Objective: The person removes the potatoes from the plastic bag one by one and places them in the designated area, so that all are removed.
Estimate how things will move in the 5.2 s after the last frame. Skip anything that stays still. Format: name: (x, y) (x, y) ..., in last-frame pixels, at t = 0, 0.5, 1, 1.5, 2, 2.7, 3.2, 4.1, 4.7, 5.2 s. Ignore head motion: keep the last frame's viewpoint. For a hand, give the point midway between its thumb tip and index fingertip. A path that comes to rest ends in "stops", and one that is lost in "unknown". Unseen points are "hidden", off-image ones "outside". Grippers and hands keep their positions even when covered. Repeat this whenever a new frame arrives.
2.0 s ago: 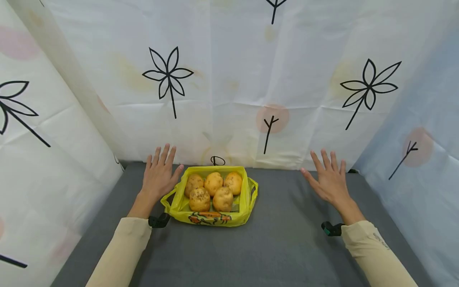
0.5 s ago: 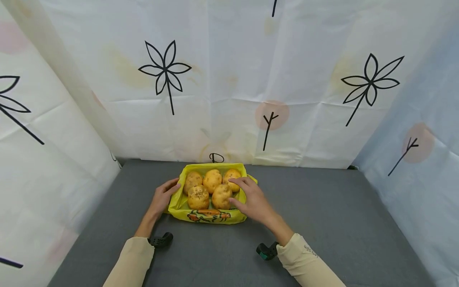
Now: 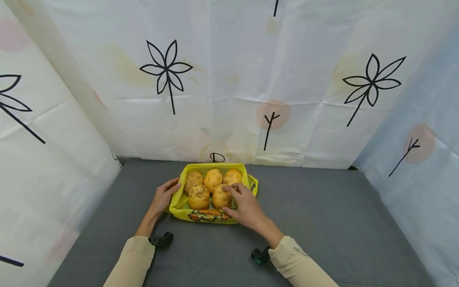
yellow potato: (222, 197) (222, 197) (223, 195) (239, 182) (264, 177) (272, 182) (275, 183) stops
right hand: (220, 199) (216, 201) (217, 197) (236, 182) (262, 175) (270, 179) (272, 179) (270, 173) (247, 179) (213, 190)

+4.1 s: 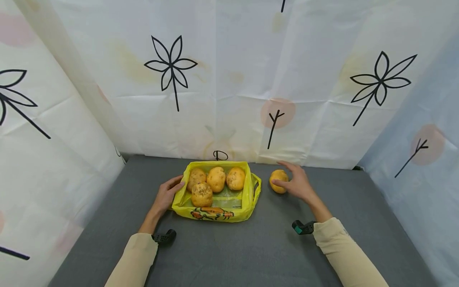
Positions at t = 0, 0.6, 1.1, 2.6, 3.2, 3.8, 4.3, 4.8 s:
yellow potato with dark speckles: (202, 195) (202, 195) (202, 195) (201, 196) (211, 185) (240, 179) (272, 175) (296, 173)
right hand: (274, 172) (251, 177) (217, 188) (195, 197) (207, 183) (240, 176) (271, 171) (296, 167)

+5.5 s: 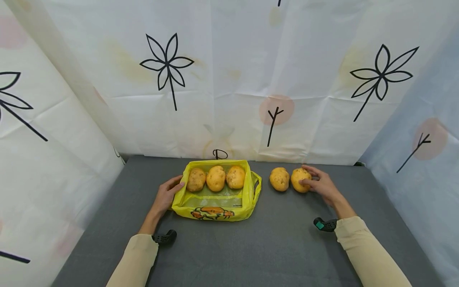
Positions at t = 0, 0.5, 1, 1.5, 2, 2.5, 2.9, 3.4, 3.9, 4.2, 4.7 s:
right hand: (300, 173) (299, 173) (302, 173) (303, 172) (305, 170) (301, 164) (288, 164) (267, 169) (239, 171) (234, 170) (232, 174)

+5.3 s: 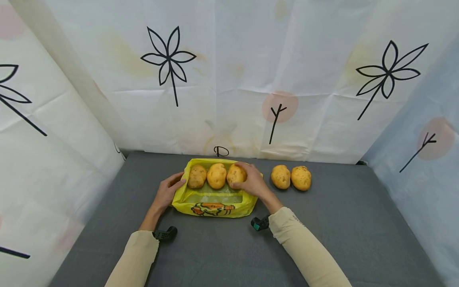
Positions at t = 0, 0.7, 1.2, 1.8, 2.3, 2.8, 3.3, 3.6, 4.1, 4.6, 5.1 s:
yellow potato: (236, 176) (240, 171) (255, 169) (282, 167) (308, 167) (324, 173) (322, 180) stops
right hand: (231, 174) (236, 171) (252, 168) (281, 167) (308, 165) (323, 170) (320, 176) (320, 176) (320, 175) (321, 173) (323, 168)

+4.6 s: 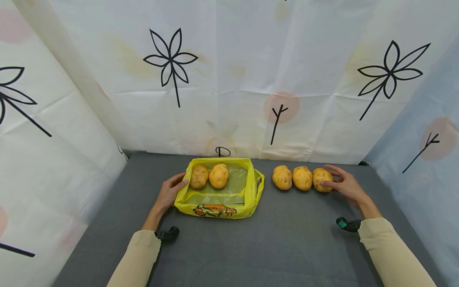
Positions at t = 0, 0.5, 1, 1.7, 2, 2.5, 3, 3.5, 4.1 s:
right hand: (323, 173) (324, 169) (317, 165) (286, 163) (269, 162) (241, 163) (224, 166) (216, 169) (213, 174)

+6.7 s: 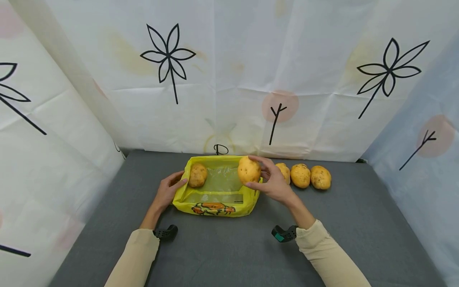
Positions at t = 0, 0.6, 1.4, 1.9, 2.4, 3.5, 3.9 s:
yellow potato: (249, 171) (274, 167) (313, 166) (336, 166) (344, 176) stops
right hand: (246, 171) (273, 167) (313, 164) (335, 163) (343, 171) stops

